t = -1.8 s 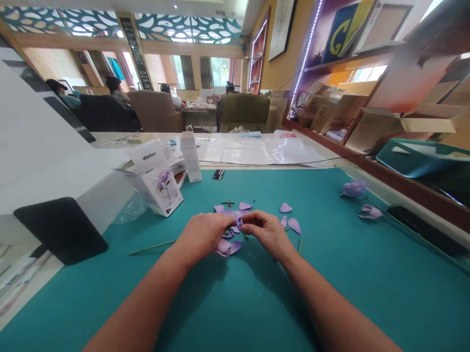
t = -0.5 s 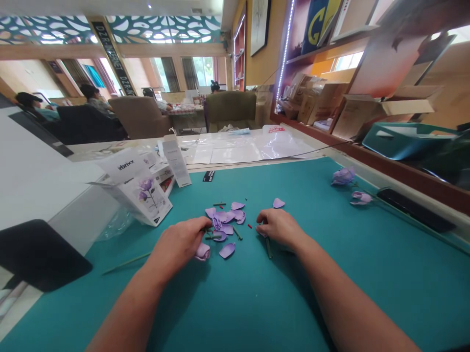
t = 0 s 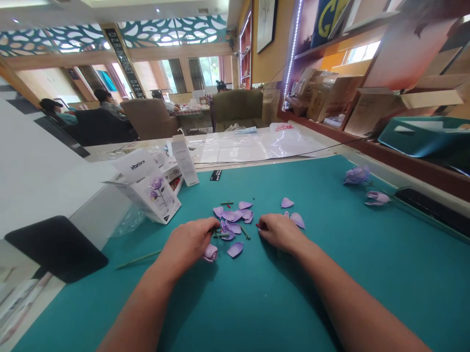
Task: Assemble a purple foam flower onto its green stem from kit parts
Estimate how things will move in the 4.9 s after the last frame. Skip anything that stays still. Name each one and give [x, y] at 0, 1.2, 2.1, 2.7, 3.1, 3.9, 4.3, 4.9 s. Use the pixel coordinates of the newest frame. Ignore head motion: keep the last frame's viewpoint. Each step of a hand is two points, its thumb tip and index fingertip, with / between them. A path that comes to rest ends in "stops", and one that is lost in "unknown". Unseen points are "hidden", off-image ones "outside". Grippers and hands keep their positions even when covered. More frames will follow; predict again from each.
green stem with purple bud and flower base: [176, 249] [175, 254] [167, 256] [150, 266] [161, 263] stops
small lilac flower core piece: hidden [286, 218] [286, 218] [281, 221] [274, 221] [254, 218] [250, 220] [242, 225]
left hand: [209, 233]/[221, 230] [211, 240]/[219, 235] [209, 234]/[212, 230] [207, 224]/[208, 228] [207, 217]/[209, 228] [254, 229]/[248, 222] [245, 226]/[237, 220] [239, 224]/[239, 220]
right hand: [265, 230]/[261, 232] [248, 231]/[246, 231] [287, 203]/[288, 207] [285, 216]/[283, 216] [274, 213]/[274, 216] [250, 214]/[254, 216] [250, 219]/[250, 214] [244, 224]/[247, 219]

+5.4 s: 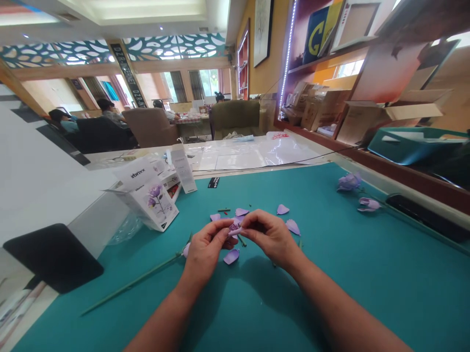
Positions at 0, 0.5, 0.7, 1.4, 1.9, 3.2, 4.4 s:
left hand: [232, 228]/[234, 223] [231, 227]/[229, 221] [227, 226]/[226, 214] [227, 229]/[226, 219] [227, 228]/[227, 220] [230, 230]/[228, 223] [240, 236]/[244, 232]
right hand: [239, 231]/[243, 231] [239, 235]/[237, 239] [237, 235]/[241, 233] [231, 233]/[236, 234] [232, 234]/[234, 231] [233, 233]/[228, 226] [239, 234]/[238, 230]

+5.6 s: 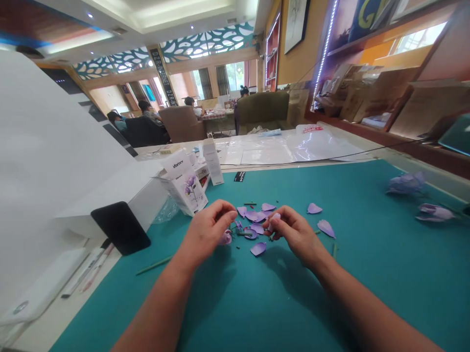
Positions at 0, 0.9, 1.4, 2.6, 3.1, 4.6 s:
green stem with purple bud and flower base: [184, 255] [184, 255] [205, 244] [224, 242] [226, 241] [230, 236]
small lilac flower core piece: [275, 219] [271, 219] [264, 221] [261, 236] [261, 235] [257, 206]
left hand: [236, 213]/[236, 217] [235, 222]/[235, 220] [237, 232]/[235, 230] [241, 240]/[254, 240] [245, 240]/[255, 237] [249, 217]/[254, 208]
right hand: [270, 217]/[273, 224] [266, 223]/[268, 225] [263, 225]/[262, 225] [260, 237]/[260, 237] [258, 237]/[260, 237] [274, 224]/[267, 224]

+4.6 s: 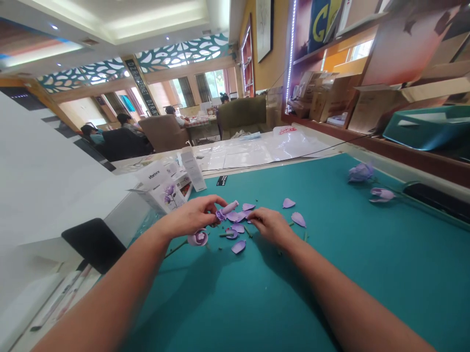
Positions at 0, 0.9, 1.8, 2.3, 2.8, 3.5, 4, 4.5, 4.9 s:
green stem with purple bud and flower base: [189, 236] [200, 234] [196, 234] [197, 234] [199, 231] [199, 231] [194, 230] stops
small lilac flower core piece: [230, 207] [240, 206] [236, 209] [236, 209] [237, 210] [237, 210] [232, 204] stops
purple petal: [239, 246] [254, 206] [242, 212] [237, 215] [237, 214] [237, 215] [233, 210] stops
right hand: [251, 222]/[245, 223] [252, 209]/[254, 213] [246, 213]/[241, 219] [245, 214]/[241, 218] [244, 215]/[240, 219] [245, 214]/[241, 217] [254, 217]/[246, 215] [253, 219]/[252, 223] [253, 224]/[252, 223]

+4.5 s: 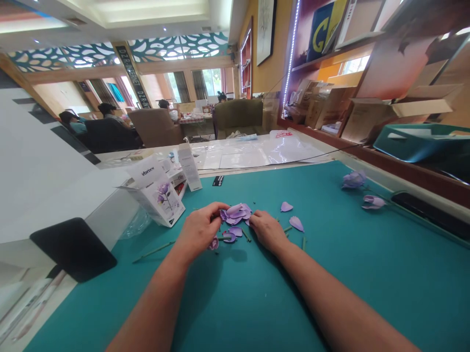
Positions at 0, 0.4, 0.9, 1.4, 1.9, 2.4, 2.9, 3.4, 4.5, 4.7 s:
green stem with purple bud and flower base: [192, 235] [191, 233] [189, 234] [197, 232] [203, 232] [205, 232] [205, 232] [204, 233] [193, 230] [193, 230]
purple petal: [248, 219] [249, 218] [251, 218] [258, 203] [245, 220] [245, 221] [245, 222] [244, 222] [232, 214] [231, 213]
left hand: [221, 218]/[231, 212] [219, 217]/[229, 211] [218, 215]/[227, 210] [230, 226]/[234, 215] [236, 225]/[238, 219] [238, 226]/[240, 222] [238, 228]/[239, 224] [236, 228]/[238, 228] [225, 219]/[227, 217] [224, 219]/[226, 217]
right hand: [251, 222]/[250, 227] [251, 228]/[250, 226] [252, 220]/[252, 223] [262, 203]/[258, 206] [250, 216]/[251, 224] [249, 217]/[252, 226] [249, 218]/[252, 227] [249, 220]/[252, 229] [239, 233]/[238, 237] [241, 231]/[239, 234]

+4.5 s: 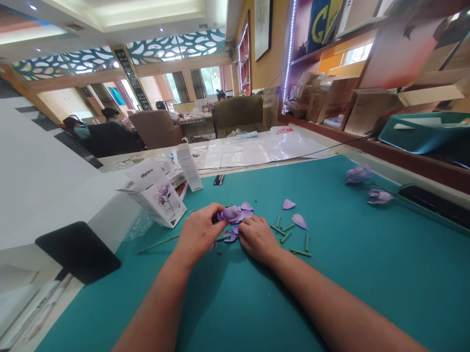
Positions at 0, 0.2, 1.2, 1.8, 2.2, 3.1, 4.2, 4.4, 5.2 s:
green stem with purple bud and flower base: [193, 231] [193, 230] [202, 225] [215, 222] [219, 223] [220, 224] [216, 222] [212, 218] [217, 219]
purple petal: [232, 213] [231, 213] [236, 217] [250, 223] [254, 227] [257, 230] [251, 225] [245, 219] [250, 218]
purple petal: [236, 230] [238, 225] [260, 205] [266, 196] [258, 195] [250, 200] [255, 190] [266, 191] [272, 203]
left hand: [225, 219]/[227, 217] [224, 219]/[226, 216] [231, 221]/[236, 217] [237, 226]/[245, 215] [237, 227]/[247, 218] [238, 230]/[246, 223] [237, 225]/[245, 215] [235, 222]/[237, 212] [239, 223]/[243, 215]
right hand: [241, 232]/[240, 236] [243, 230]/[240, 233] [261, 202]/[264, 200] [265, 207]/[262, 208] [271, 211]/[265, 214] [268, 213]/[263, 220] [264, 209]/[255, 207] [256, 219]/[252, 199] [250, 226]/[248, 212]

